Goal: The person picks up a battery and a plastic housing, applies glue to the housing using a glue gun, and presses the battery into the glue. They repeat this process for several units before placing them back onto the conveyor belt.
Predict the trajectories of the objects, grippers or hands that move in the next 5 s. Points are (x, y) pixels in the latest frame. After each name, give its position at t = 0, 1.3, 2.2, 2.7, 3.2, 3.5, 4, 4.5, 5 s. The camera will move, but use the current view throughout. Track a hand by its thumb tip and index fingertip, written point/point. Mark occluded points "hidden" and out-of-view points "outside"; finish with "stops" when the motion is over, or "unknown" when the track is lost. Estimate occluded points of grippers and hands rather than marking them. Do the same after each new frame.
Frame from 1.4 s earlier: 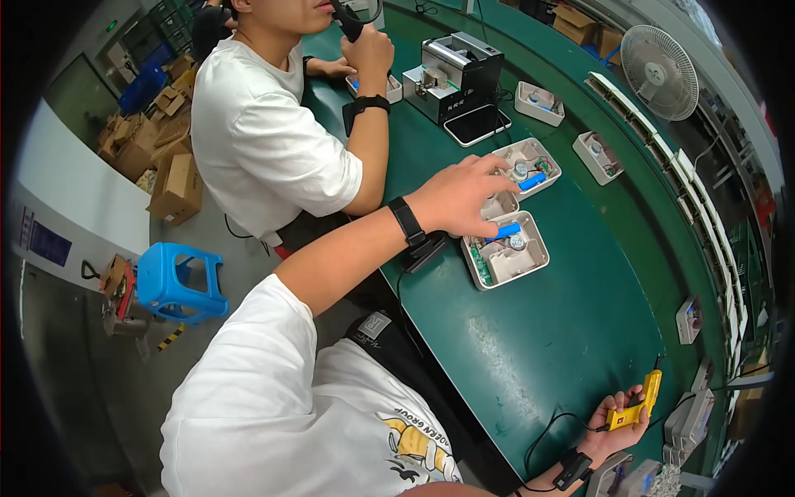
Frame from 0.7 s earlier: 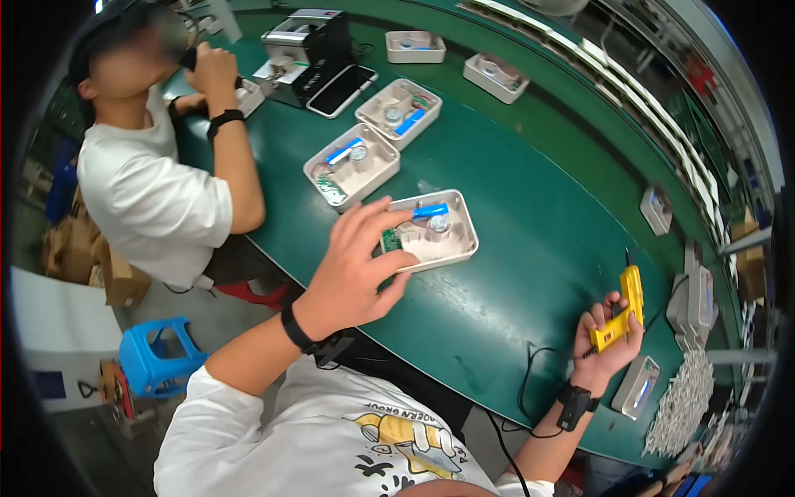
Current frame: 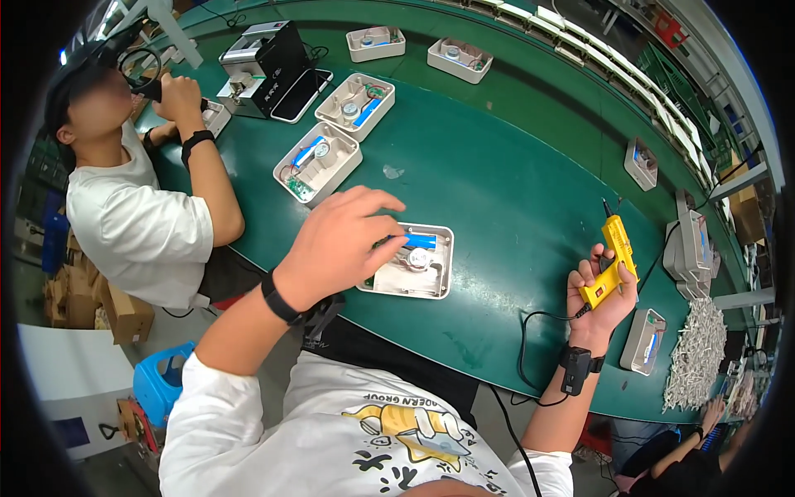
yellow glue gun: hidden (464, 261) (499, 283) (502, 289) (499, 276) (504, 288) (511, 290) (513, 286) (473, 272)
white plastic housing: (406, 261) (410, 270) (410, 270) (410, 270) (411, 270) (411, 271) (418, 271) (431, 274) (412, 271)
blue cylindrical battery: (415, 240) (385, 222) (414, 240) (421, 250) (420, 252) (424, 252) (433, 251) (446, 254) (416, 250)
left hand: (394, 246)/(392, 238) (384, 236)/(372, 217) (396, 243)/(392, 227) (403, 254)/(396, 239) (402, 242)/(404, 229) (401, 245)/(408, 234) (407, 244)/(415, 230) (420, 248)/(431, 238) (393, 250)/(421, 229)

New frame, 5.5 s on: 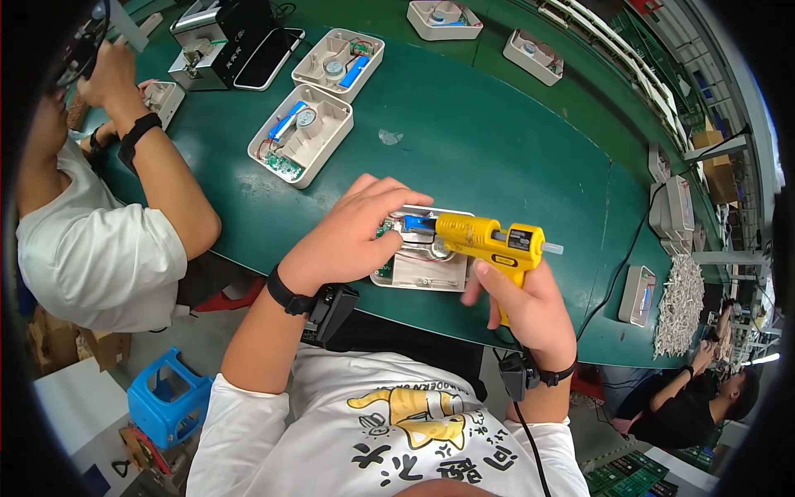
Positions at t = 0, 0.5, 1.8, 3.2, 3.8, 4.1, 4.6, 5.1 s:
yellow glue gun: (492, 241) (536, 237) (628, 216) (622, 214) (627, 214) (621, 214) (622, 217) (618, 208)
white plastic housing: (420, 248) (421, 250) (556, 69) hidden hidden hidden hidden hidden
white plastic housing: hidden hidden hidden (469, 60) (339, 175) (301, 147) (304, 123) (447, 266)
blue cylindrical battery: hidden hidden hidden (458, 68) (308, 168) (279, 133) (361, 182) (453, 243)
white plastic housing: hidden hidden hidden (401, 32) (353, 76) (361, 60) (356, 43) (356, 43)
left hand: (385, 236)/(426, 205) (410, 222)/(422, 211) (566, 100)/(561, 92) (437, 39)/(408, 9) (327, 123)/(374, 69) (320, 100)/(374, 72) (308, 130)/(310, 51) (412, 307)/(447, 229)
right hand: (473, 266)/(465, 254) (527, 255)/(506, 240) (627, 225)/(618, 218) (630, 225)/(614, 215) (632, 219)/(618, 211) (628, 218)/(614, 208) (629, 223)/(614, 213) (626, 216)/(610, 205)

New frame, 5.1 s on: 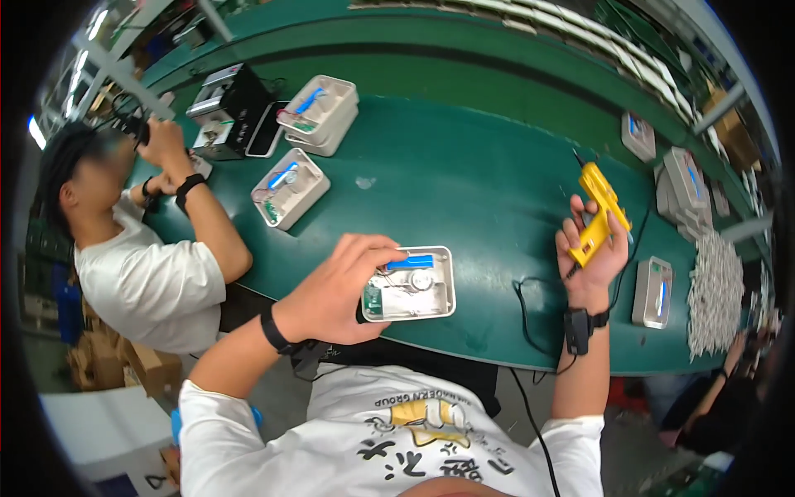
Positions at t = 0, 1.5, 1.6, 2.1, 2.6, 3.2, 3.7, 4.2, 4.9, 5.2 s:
yellow glue gun: (601, 207) (458, 297) (462, 298) (512, 308) (516, 313) (497, 320) (524, 318) (524, 320) (516, 327) (514, 330)
white plastic housing: (409, 283) (427, 306) (427, 306) (427, 306) (427, 306) (417, 313) (425, 315) (420, 314) (415, 308) (416, 307)
blue cylindrical battery: (409, 262) (410, 251) (410, 250) (420, 265) (430, 282) (425, 290) (436, 292) (433, 292) stops
left hand: (380, 319)/(397, 250) (400, 276)/(390, 281) (400, 276)/(389, 279) (401, 283)/(393, 278) (413, 290)/(417, 277) (411, 287)/(418, 277) (416, 291)/(430, 279) (413, 295)/(430, 280) (404, 289)/(422, 275) (402, 289)/(423, 276)
right hand: (612, 214)/(592, 207) (451, 321)/(453, 312) (453, 322)/(455, 315) (497, 329)/(498, 323) (501, 338)/(499, 330) (487, 340)/(484, 321) (507, 330)/(504, 313) (504, 332)/(502, 317) (497, 333)/(498, 332) (494, 345)/(494, 344)

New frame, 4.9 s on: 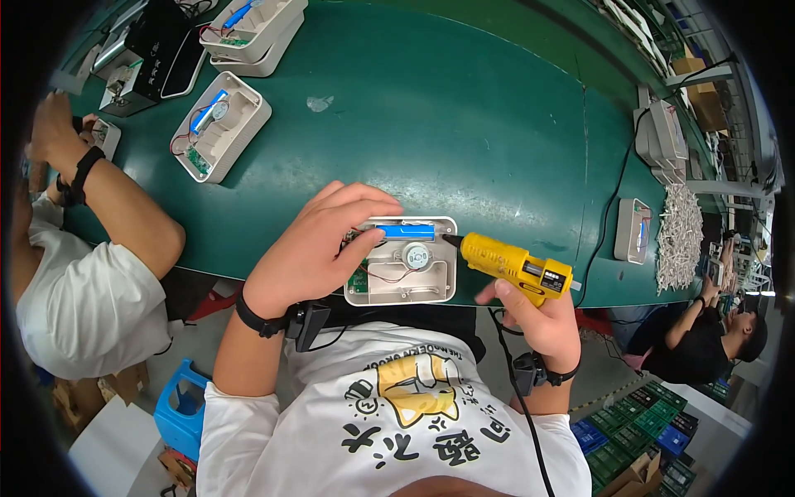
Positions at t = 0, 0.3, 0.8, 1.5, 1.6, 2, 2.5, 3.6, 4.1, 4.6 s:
yellow glue gun: (515, 267) (511, 269) (458, 265) (534, 251) (557, 250) (577, 254) (575, 248) (527, 286) (453, 249) (507, 255)
white plastic housing: (401, 261) (403, 260) (404, 263) (402, 269) (414, 263) (514, 2) (591, 4) stops
blue cylindrical battery: (405, 231) (407, 229) (408, 232) (391, 230) (399, 221) outside hidden hidden hidden hidden
white plastic housing: (252, 21) (252, 21) (252, 21) (252, 21) (252, 21) (252, 21) (280, 16) (414, 258) stops
blue cylindrical battery: (238, 14) (238, 14) (238, 14) (238, 14) (238, 14) (238, 14) (259, 6) (394, 198) (382, 203) (416, 227)
left hand: (377, 233)/(397, 213) (374, 233)/(398, 213) (360, 245)/(401, 213) (334, 224)/(363, 206) (339, 216)/(369, 203) (412, 48)/(421, 12) (289, 74)/(246, 6) (388, 220)/(383, 214) (367, 219)/(367, 195) (397, 229)/(401, 212)
right hand: (496, 276)/(493, 272) (491, 289)/(488, 285) (448, 294)/(444, 280) (510, 276)/(498, 264) (532, 268)/(519, 255) (562, 270)/(553, 260) (562, 268)/(552, 254) (518, 301)/(501, 290) (444, 276)/(440, 272) (495, 274)/(485, 265)

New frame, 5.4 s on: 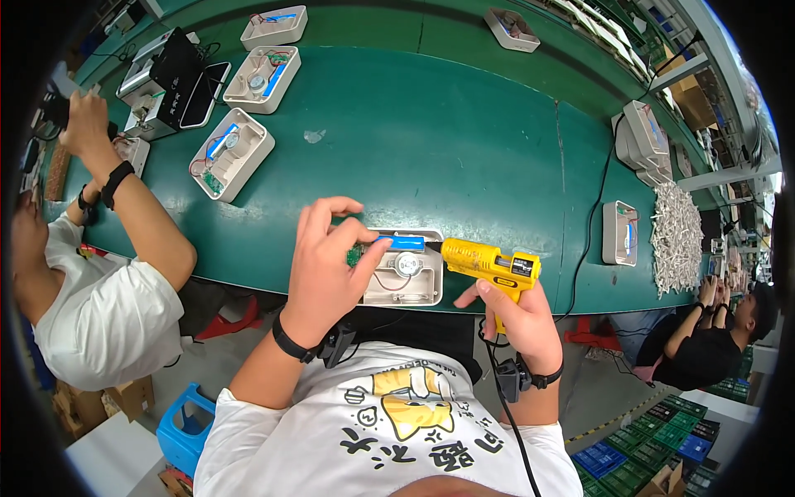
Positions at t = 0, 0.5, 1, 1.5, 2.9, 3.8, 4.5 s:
yellow glue gun: (492, 265) (493, 266) (491, 273) (451, 270) (551, 258) (552, 256) (562, 254)
white plastic housing: (397, 267) (397, 269) (397, 267) (395, 264) (432, 102) (551, 51) (551, 51)
blue cylindrical battery: (400, 242) (403, 244) (399, 239) (392, 237) (424, 79) (545, 39) (545, 39)
white plastic housing: (273, 26) (273, 26) (273, 26) (273, 26) (273, 26) (378, 15) (400, 244)
blue cylindrical battery: (281, 17) (281, 17) (281, 17) (281, 17) (281, 17) outside (414, 221)
left hand: (383, 243)/(373, 234) (384, 243)/(389, 228) (376, 244)/(390, 230) (363, 253)/(389, 226) (365, 110)/(375, 88) (339, 46)/(341, 32) (368, 223)/(358, 217)
right hand: (481, 282)/(468, 267) (480, 285)/(472, 275) (478, 295)/(470, 289) (440, 295)/(433, 282) (538, 270)/(528, 264) (541, 268)/(529, 264) (552, 268)/(540, 263)

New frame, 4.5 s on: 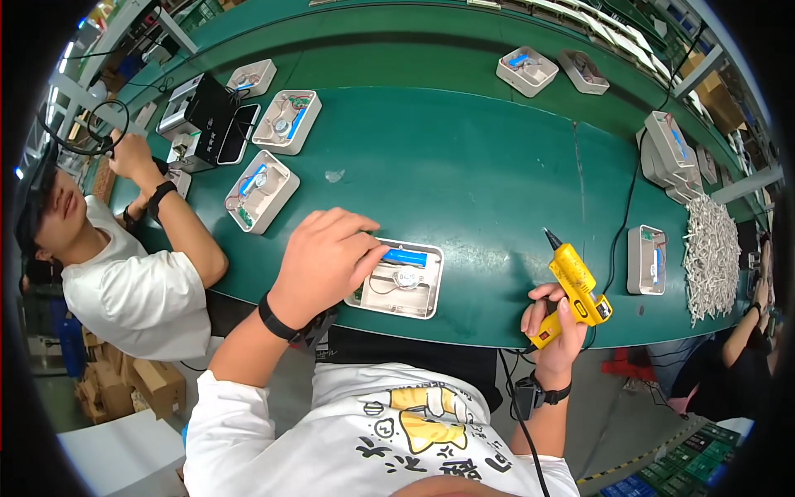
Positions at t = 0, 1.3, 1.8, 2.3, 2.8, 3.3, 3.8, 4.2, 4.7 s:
yellow glue gun: (576, 286) (439, 272) (488, 280) (496, 285) (497, 278) (484, 270) (486, 281) (490, 290) (441, 283)
blue cylindrical battery: (404, 257) (370, 238) (373, 255) (380, 257) (388, 256) (393, 255) (390, 254) (390, 253) (383, 252)
left hand: (381, 257)/(371, 251) (367, 258)/(360, 260) (378, 260)/(377, 245) (384, 263)/(383, 250) (387, 265)/(384, 255) (383, 257)/(388, 244) (385, 256)/(391, 245) (379, 261)/(391, 241) (362, 274)/(390, 240)
right hand: (566, 300)/(554, 295) (433, 301)/(429, 295) (472, 299)/(470, 289) (480, 306)/(474, 296) (483, 293)/(475, 278) (469, 292)/(466, 283) (475, 300)/(469, 298) (466, 304)/(464, 294) (430, 308)/(430, 302)

